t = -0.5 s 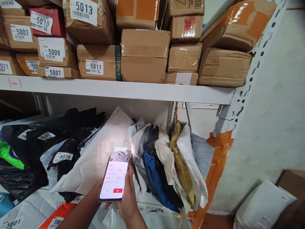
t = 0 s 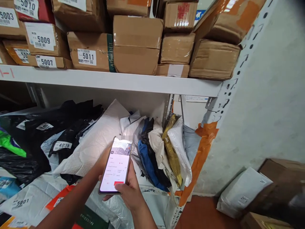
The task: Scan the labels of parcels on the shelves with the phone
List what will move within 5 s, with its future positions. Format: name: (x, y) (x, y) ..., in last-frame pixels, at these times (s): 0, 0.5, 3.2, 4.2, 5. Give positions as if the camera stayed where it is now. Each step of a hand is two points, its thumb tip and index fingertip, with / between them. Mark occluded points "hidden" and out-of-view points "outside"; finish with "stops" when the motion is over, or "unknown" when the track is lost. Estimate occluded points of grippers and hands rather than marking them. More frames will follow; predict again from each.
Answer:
smartphone: (116, 166) (159, 193) (128, 211) (105, 183) (107, 179)
white padded mailer: hidden (109, 149) (131, 113) stops
pale gray-white poly mailer: hidden hidden (106, 136) (101, 130) (102, 130)
right hand: (115, 187)/(124, 153) (173, 181)/(163, 168) outside/(122, 199) (122, 181)/(109, 171) (123, 175)/(103, 171)

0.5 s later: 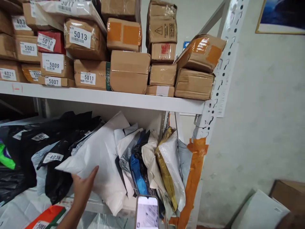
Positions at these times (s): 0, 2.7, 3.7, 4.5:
smartphone: (147, 216) outside (91, 202) (93, 197)
white padded mailer: (101, 162) (128, 125) stops
pale gray-white poly mailer: hidden (100, 148) (96, 142) (97, 142)
left hand: (99, 165)/(80, 161) (83, 153)/(86, 148) (98, 158)/(109, 153) (98, 159)/(109, 152)
right hand: (162, 203)/(154, 186) outside/(107, 223) (108, 200)/(97, 188) (110, 193)/(91, 187)

